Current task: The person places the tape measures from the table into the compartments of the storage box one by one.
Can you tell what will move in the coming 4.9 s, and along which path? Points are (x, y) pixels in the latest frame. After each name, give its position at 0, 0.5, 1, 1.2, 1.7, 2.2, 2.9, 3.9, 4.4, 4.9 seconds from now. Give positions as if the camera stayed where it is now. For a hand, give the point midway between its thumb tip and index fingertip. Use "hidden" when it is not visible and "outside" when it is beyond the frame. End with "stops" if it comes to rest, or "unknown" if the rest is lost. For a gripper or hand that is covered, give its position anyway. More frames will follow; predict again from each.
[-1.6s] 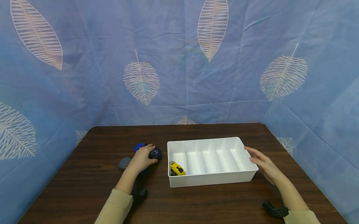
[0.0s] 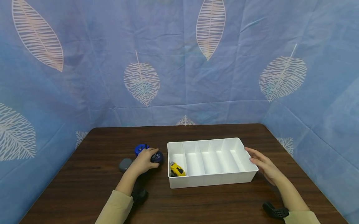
navy tape measure with yellow button: (156, 157) (157, 157) (156, 155) (156, 155) (156, 155) (156, 153) (156, 152) (157, 149) (158, 148) (164, 146)
left hand: (163, 157) (164, 156) (163, 154) (163, 154) (163, 153) (163, 152) (164, 150) (165, 147) (166, 146) (172, 144)

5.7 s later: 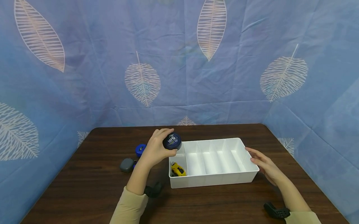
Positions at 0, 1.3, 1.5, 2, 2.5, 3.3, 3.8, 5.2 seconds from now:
navy tape measure with yellow button: (172, 141) (184, 150) (186, 152) (190, 156) (193, 160) (196, 164) (195, 164) (195, 169)
left hand: (180, 140) (191, 149) (193, 151) (197, 155) (200, 159) (202, 163) (203, 164) (205, 173)

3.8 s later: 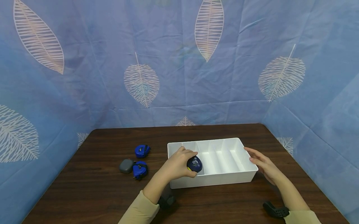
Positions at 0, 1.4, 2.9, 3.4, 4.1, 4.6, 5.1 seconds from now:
left hand: (202, 164) (204, 172) (204, 167) (203, 167) (202, 166) (197, 164) (189, 160)

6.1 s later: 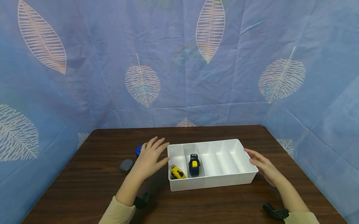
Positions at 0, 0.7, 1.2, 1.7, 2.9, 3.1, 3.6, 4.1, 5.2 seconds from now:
left hand: (173, 151) (166, 147) (160, 145) (156, 145) (154, 146) (154, 146) (153, 147) (151, 149) (150, 149)

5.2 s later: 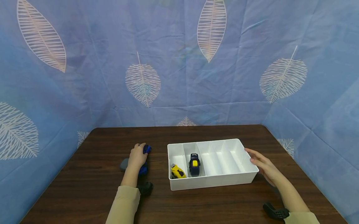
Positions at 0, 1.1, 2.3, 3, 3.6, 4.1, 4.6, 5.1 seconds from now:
blue tape measure: (145, 149) (145, 147) (148, 140) (151, 136) (156, 136) (161, 137) (166, 139) (173, 142)
left hand: (150, 148) (150, 145) (153, 137) (157, 134) (163, 133) (168, 135) (174, 137) (181, 141)

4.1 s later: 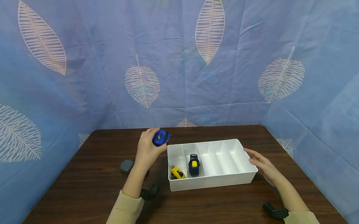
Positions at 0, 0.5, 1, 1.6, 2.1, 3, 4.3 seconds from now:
blue tape measure: (160, 138) (166, 140) (172, 143) (181, 147) (187, 150) (200, 152) (210, 163)
left hand: (167, 136) (174, 138) (180, 142) (188, 146) (194, 149) (208, 151) (216, 164)

